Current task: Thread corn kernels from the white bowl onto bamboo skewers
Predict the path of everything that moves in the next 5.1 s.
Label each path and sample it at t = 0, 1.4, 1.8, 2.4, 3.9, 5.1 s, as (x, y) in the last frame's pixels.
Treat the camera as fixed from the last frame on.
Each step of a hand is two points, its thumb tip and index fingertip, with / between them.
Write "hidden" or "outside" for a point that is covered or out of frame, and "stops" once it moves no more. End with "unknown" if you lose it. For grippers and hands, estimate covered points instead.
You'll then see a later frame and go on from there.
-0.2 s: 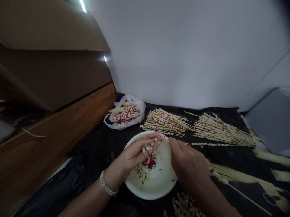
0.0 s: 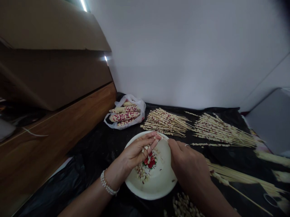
bamboo skewer with corn kernels: (215, 175) (213, 175) (212, 176) (209, 176) (211, 178) (209, 175)
handful of corn kernels: hidden (147, 146) (149, 149) (151, 151) (150, 149) (152, 152)
right hand: (175, 149)/(171, 150) (174, 152)/(168, 151) (173, 152)/(168, 155) (171, 151)/(166, 152) (174, 152)/(168, 155) (171, 152)/(166, 152)

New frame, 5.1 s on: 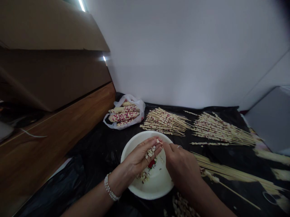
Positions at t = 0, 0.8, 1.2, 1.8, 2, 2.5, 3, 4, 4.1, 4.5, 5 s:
handful of corn kernels: (151, 151) (147, 146) (147, 147) stops
left hand: (156, 141)/(158, 137) (152, 139)/(156, 133) (153, 140)/(154, 130) (153, 138)/(155, 134) (153, 138)/(154, 134) (153, 138)/(153, 133) (152, 137)/(154, 133) (151, 141)/(151, 131) (149, 140)/(150, 131) (152, 136)/(154, 133) (153, 138)/(154, 131)

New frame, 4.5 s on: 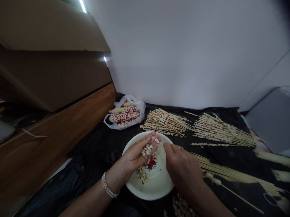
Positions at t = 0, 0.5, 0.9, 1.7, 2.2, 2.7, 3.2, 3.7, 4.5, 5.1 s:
left hand: (152, 136)/(155, 133) (153, 138)/(154, 132) (153, 138)/(154, 133) (151, 141)/(154, 134) (157, 147)/(157, 135) (155, 138)/(157, 136) (154, 137)/(158, 136) (156, 141)/(159, 140) (153, 138)/(154, 135) (154, 139)/(154, 135)

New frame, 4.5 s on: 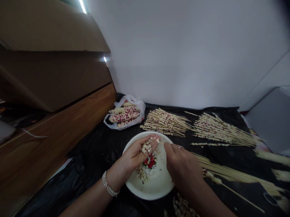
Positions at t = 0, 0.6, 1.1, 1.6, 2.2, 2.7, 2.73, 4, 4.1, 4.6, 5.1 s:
left hand: (153, 138)/(154, 135) (154, 139)/(155, 135) (153, 140)/(153, 134) (154, 139)/(156, 136) (153, 141)/(156, 136) (154, 139)/(154, 134) (154, 139)/(154, 134) (153, 141)/(154, 134) (153, 145)/(153, 133) (151, 141)/(152, 133) (151, 143)/(153, 135)

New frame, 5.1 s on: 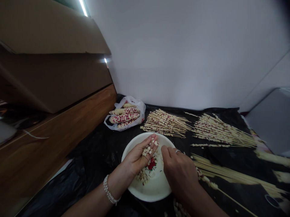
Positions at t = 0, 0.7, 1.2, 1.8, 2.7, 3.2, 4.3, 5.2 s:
bamboo skewer with corn kernels: (204, 178) (201, 177) (185, 157) (184, 155) (187, 152) (190, 161) (195, 165) (198, 169)
handful of corn kernels: (148, 150) (150, 152) (134, 136) (134, 137) (143, 147) (150, 154) (153, 185) (148, 151)
left hand: (151, 144)/(153, 137) (153, 146)/(158, 141) (135, 140)/(137, 125) (136, 128)/(138, 123) (142, 136)/(146, 131) (152, 139)/(160, 138) (153, 196)/(160, 195) (155, 142)/(153, 139)
right hand: (169, 154)/(165, 156) (166, 152)/(161, 150) (173, 155)/(179, 151) (177, 153)/(179, 163) (183, 149)/(179, 139) (172, 154)/(164, 144) (172, 155)/(167, 154) (173, 153)/(167, 154)

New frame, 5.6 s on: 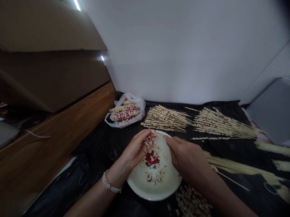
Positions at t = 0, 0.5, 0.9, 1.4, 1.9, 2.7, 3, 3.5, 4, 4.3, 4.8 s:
handful of corn kernels: (148, 142) (148, 140) (147, 141) (148, 142) (149, 143) (149, 143) (155, 148) (148, 138) stops
left hand: (152, 132)/(152, 132) (152, 131)/(152, 129) (151, 132)/(151, 128) (153, 133)/(152, 130) (153, 133)/(153, 130) (154, 131)/(157, 132) (161, 137)/(163, 140) (154, 134)/(156, 124) (151, 129)/(151, 125) stops
right hand: (173, 147)/(165, 143) (174, 148)/(167, 145) (174, 148)/(167, 143) (173, 148)/(167, 145) (172, 148)/(166, 142) (172, 147)/(165, 142) (171, 148)/(165, 148) (174, 145)/(167, 142) (173, 147)/(167, 147) stops

